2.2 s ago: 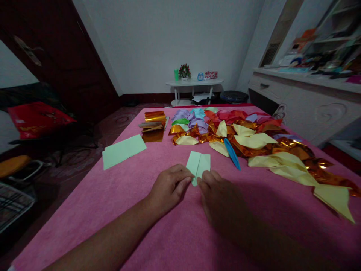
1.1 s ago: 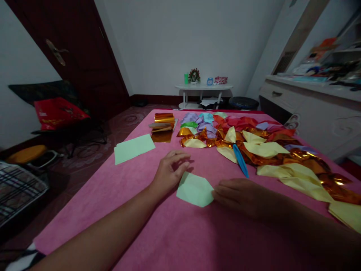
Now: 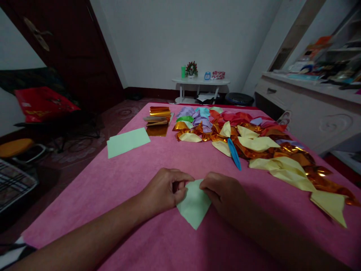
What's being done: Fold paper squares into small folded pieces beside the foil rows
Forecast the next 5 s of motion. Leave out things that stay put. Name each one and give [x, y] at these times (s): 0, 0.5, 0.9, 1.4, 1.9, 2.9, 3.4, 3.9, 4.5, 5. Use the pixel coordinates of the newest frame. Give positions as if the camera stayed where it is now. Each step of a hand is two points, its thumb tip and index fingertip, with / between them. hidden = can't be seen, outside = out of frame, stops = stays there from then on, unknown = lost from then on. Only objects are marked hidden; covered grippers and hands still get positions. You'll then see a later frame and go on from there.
light green folded paper: [195, 202] [194, 201] [193, 195] [192, 195] [191, 195] [187, 186] [189, 174] stops
left hand: [185, 188]/[198, 185] [187, 223]/[192, 213] [186, 215]/[187, 215] [186, 215]/[185, 218] [183, 214]/[187, 207] [175, 188]/[186, 189] [191, 199]/[196, 193] [186, 193]/[201, 189] [191, 184]/[193, 189] [189, 183]/[188, 186]
right hand: [207, 188]/[203, 194] [208, 216]/[197, 205] [201, 209]/[198, 216] [199, 208]/[201, 212] [199, 208]/[200, 211] [196, 197]/[193, 201] [203, 182]/[201, 187] [202, 181]/[200, 184] stops

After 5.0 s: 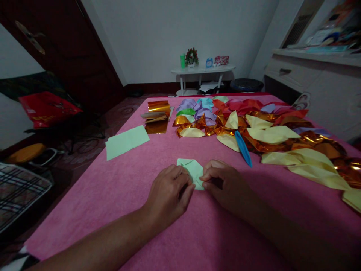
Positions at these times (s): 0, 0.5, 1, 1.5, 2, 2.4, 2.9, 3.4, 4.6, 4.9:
left hand: [192, 185]/[191, 188] [195, 186]/[192, 187] [191, 188]/[202, 187] [192, 196]/[201, 196] [193, 196]/[201, 199] [189, 195]/[207, 191] [193, 195]/[205, 196] [190, 192]/[203, 193] [196, 179]/[194, 184] [197, 178]/[194, 183]
right hand: [206, 182]/[204, 185] [208, 178]/[200, 177] [207, 185]/[203, 189] [203, 182]/[201, 187] [205, 180]/[201, 176] [206, 181]/[202, 179] [204, 177]/[202, 179] [208, 192]/[201, 197] [206, 188]/[206, 195] [206, 189]/[206, 196]

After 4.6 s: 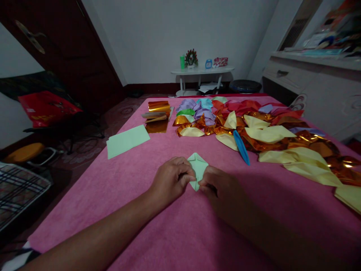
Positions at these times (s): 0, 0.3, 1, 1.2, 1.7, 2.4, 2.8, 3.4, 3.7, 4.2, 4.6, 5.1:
light green folded paper: [197, 170] [197, 170] [199, 169] [199, 168] [196, 168] [194, 166] [194, 152] [198, 160] [198, 161] [197, 157] [198, 174] [197, 168]
left hand: [196, 176]/[194, 181] [197, 176]/[194, 180] [193, 177]/[201, 175] [196, 172]/[195, 170] [194, 175]/[185, 169] [198, 182]/[197, 173] [207, 176]/[202, 171] [194, 165]/[191, 171] [195, 164]/[190, 171] [208, 182]/[203, 171] [191, 165]/[193, 163] [190, 163]/[185, 166]
right hand: [205, 185]/[205, 192] [206, 186]/[206, 193] [203, 189]/[194, 192] [202, 191]/[196, 194] [206, 192]/[199, 196] [200, 176]/[204, 163] [201, 160]/[204, 168] [190, 171]/[191, 175] [189, 172]/[191, 177] [204, 158]/[203, 159] [201, 168]/[202, 164] [206, 164]/[210, 160]

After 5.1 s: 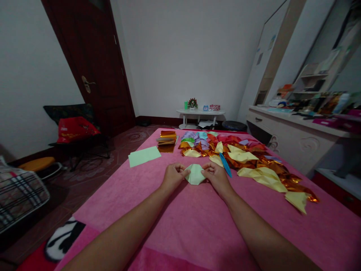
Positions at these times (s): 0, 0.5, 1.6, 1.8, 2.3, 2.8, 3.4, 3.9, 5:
light green folded paper: [195, 174] [194, 178] [195, 174] [194, 173] [194, 173] [194, 174] [193, 174] [195, 169] [193, 167]
left hand: [191, 170]/[187, 173] [187, 176]/[187, 173] [188, 176]/[191, 178] [188, 174]/[188, 179] [188, 173]/[185, 177] [189, 173]/[185, 176] [191, 175]/[188, 173] [193, 165]/[192, 170] [189, 162]/[190, 163]
right hand: [201, 171]/[203, 169] [202, 174]/[200, 177] [202, 179]/[198, 179] [201, 174]/[201, 179] [201, 173]/[203, 178] [201, 173]/[207, 179] [199, 175]/[200, 174] [198, 165]/[197, 171] [201, 165]/[201, 165]

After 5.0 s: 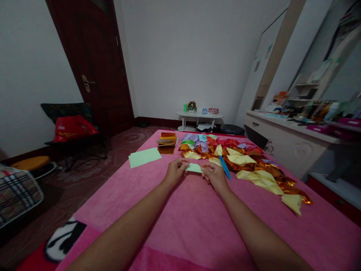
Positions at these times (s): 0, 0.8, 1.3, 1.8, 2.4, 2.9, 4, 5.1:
light green folded paper: [194, 169] [196, 168] [195, 171] [194, 169] [194, 170] [193, 169] [196, 163] [230, 151]
left hand: [190, 164]/[191, 165] [189, 168]/[192, 164] [191, 169]/[187, 173] [189, 167]/[185, 171] [189, 165]/[187, 172] [189, 165]/[187, 172] [187, 160]/[189, 167] [161, 156]/[153, 153]
right hand: [201, 167]/[202, 167] [201, 170]/[200, 165] [202, 168]/[199, 171] [202, 168]/[203, 173] [202, 168]/[203, 174] [201, 168]/[201, 175] [209, 165]/[207, 172] [195, 173]/[193, 175]

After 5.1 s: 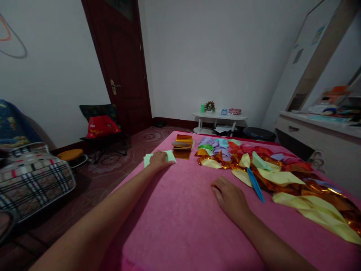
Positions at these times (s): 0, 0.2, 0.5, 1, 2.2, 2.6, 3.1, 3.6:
left hand: [175, 160]/[167, 156] [169, 157]/[164, 152] [168, 157]/[166, 147] [169, 157]/[167, 154] [173, 165]/[171, 166] [173, 166]/[172, 165] [175, 166]/[171, 169] [176, 164]/[172, 169]

